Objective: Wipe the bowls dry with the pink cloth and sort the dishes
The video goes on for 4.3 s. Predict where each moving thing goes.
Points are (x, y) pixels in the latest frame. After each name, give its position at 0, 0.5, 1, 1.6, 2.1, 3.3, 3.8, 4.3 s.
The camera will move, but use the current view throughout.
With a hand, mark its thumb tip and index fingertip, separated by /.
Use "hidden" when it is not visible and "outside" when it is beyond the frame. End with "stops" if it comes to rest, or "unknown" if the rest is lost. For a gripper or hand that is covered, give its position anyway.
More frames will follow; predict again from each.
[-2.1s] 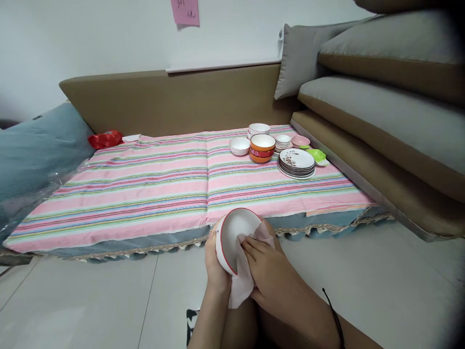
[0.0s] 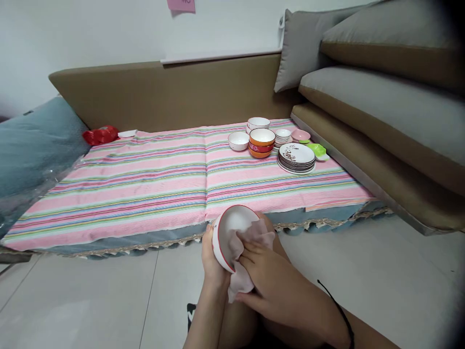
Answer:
left hand: (212, 223)/(223, 225) (216, 224)/(227, 220) (217, 221)/(224, 225) (206, 218)/(216, 220) (213, 219)/(227, 217) (209, 220)/(226, 214) (211, 223)/(229, 219) (209, 223)/(227, 219)
right hand: (234, 297)/(227, 263) (232, 283)/(228, 240) (228, 308)/(229, 282) (235, 277)/(224, 276) (233, 274)/(227, 243) (242, 261)/(228, 240) stops

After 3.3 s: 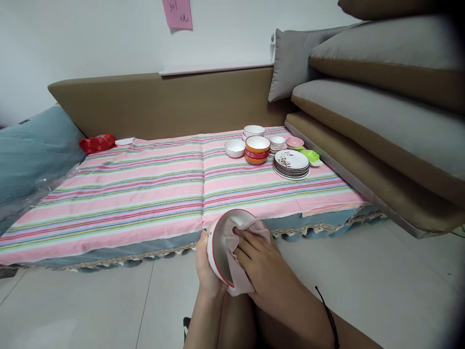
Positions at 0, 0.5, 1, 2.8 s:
pink cloth: (243, 252) (243, 254) (243, 253) (246, 263)
right hand: (240, 270)/(226, 248) (238, 270)/(223, 247) (240, 268)/(224, 249) (244, 280)/(233, 266)

